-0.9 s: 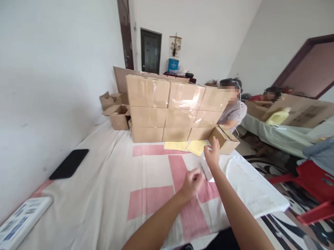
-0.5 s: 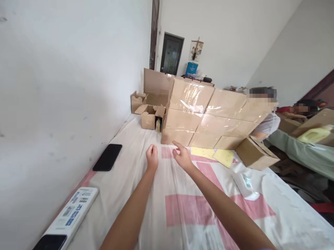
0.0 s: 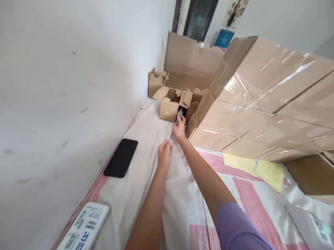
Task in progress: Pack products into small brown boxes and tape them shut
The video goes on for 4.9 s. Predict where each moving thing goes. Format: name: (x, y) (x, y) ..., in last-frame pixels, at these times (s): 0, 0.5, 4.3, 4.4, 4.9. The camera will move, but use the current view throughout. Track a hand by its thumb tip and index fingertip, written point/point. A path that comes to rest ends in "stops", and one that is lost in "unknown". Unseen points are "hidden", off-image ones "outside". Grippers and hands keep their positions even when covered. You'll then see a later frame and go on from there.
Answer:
small brown cardboard box: (315, 176) (315, 176) hidden outside outside
blue and yellow product packet: (181, 113) (183, 117) outside stops
left hand: (171, 141)/(170, 150) (167, 129)/(159, 128) unknown
right hand: (174, 124)/(177, 114) (174, 128)/(178, 120) outside outside/(333, 228) outside

